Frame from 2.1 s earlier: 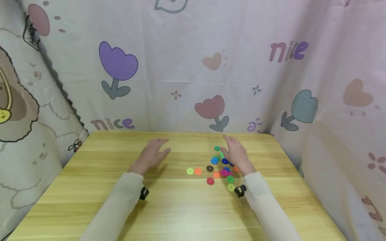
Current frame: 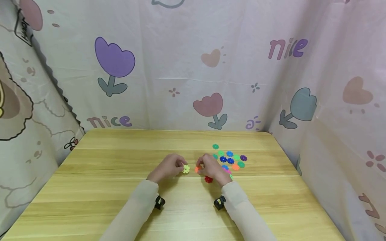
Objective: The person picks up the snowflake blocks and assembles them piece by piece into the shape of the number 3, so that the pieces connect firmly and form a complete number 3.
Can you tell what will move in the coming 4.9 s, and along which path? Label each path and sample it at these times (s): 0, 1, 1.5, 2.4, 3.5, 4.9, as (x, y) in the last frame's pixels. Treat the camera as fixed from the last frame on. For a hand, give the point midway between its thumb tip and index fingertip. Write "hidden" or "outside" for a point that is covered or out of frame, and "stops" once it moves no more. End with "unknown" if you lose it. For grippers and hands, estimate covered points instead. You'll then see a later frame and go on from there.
orange snowflake block: (197, 169) (194, 171) (193, 172) (195, 174) (191, 172) (189, 168)
red snowflake block: (209, 179) (209, 179) (209, 179) hidden hidden (204, 172)
left hand: (180, 169) (181, 174) (183, 176) (185, 177) (187, 176) (185, 171)

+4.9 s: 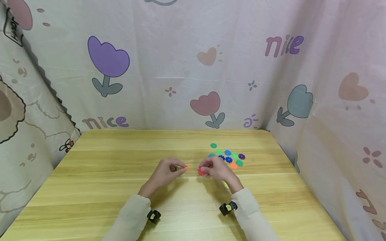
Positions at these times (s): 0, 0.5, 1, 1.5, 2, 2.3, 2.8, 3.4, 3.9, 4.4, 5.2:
red snowflake block: (201, 171) (199, 168) (197, 169) (194, 170) (193, 165) (191, 167) stops
orange snowflake block: hidden hidden hidden hidden hidden hidden (213, 173) (213, 172) (212, 172) (207, 167) (197, 166)
right hand: (197, 171) (194, 167) (192, 168) (188, 168) (190, 165) (191, 166) (206, 171) (207, 175) (206, 175) (202, 166) (194, 168)

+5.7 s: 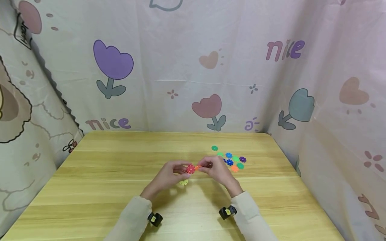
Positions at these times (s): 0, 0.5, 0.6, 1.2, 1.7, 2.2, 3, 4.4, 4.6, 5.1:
yellow snowflake block: (184, 182) (183, 183) (183, 183) (181, 191) stops
red snowflake block: (191, 169) (189, 170) (190, 170) (185, 180) stops
orange snowflake block: (198, 167) (196, 168) (196, 169) (189, 172) (185, 169) (187, 170) (187, 170) (188, 171) stops
pink snowflake block: hidden hidden hidden hidden hidden (221, 174) (221, 172) (209, 167) (208, 167) (202, 169)
right hand: (194, 170) (192, 171) (192, 171) (186, 176) (202, 168) (214, 171) (216, 176) (204, 168) (203, 168) (197, 169)

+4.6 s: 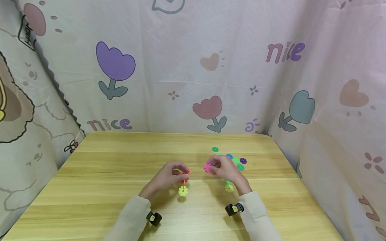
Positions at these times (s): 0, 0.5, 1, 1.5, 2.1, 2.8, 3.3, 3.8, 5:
yellow snowflake block: (183, 191) (184, 192) (184, 194) (182, 195) (181, 195) (181, 194) (183, 194) (181, 191) (190, 196)
pink snowflake block: (208, 168) (203, 170) (198, 171) (197, 174) (196, 175) (196, 173) (197, 171) (193, 170) (189, 170)
right hand: (204, 169) (198, 170) (193, 170) (191, 173) (190, 174) (192, 174) (193, 171) (208, 163) (204, 178)

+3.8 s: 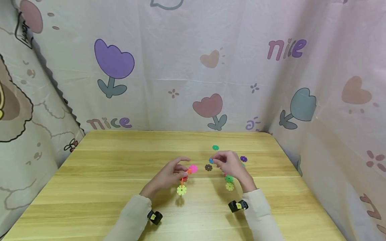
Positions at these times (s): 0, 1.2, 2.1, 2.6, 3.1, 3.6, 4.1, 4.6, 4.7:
yellow snowflake block: (182, 190) (190, 194) (190, 195) stops
orange snowflake block: (182, 183) (188, 188) stops
brown snowflake block: (209, 167) (209, 172) (208, 172) (207, 171) (205, 170) (202, 168) stops
right hand: (209, 162) (204, 177) (202, 173) (202, 171) (200, 170) (199, 169) (197, 169) stops

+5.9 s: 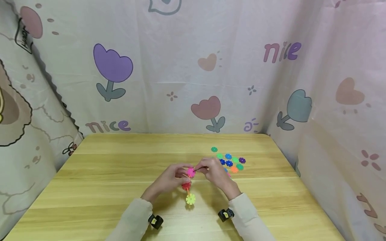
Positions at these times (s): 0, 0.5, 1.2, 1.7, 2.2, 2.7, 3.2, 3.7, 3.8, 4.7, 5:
red snowflake block: (186, 185) (188, 182) (188, 181) (188, 186) (185, 186) (184, 190) stops
orange snowflake block: (189, 179) (191, 176) (191, 176) (190, 180) (184, 181) (182, 184) stops
pink snowflake block: (191, 173) (192, 170) (193, 170) (189, 171) (184, 175) (181, 179) stops
brown snowflake block: (197, 170) (198, 168) (199, 167) (193, 167) (185, 167) (182, 169) stops
bright green snowflake block: hidden hidden hidden hidden (228, 180) (228, 179) (217, 166) (198, 161) (195, 161) (187, 165) (186, 165)
left hand: (188, 175) (190, 177) (191, 176) (190, 171) (183, 171) (179, 174) stops
right hand: (191, 171) (193, 170) (194, 169) (196, 166) (218, 170) (224, 182) (211, 167) (193, 161) (190, 161) (181, 164) (180, 164)

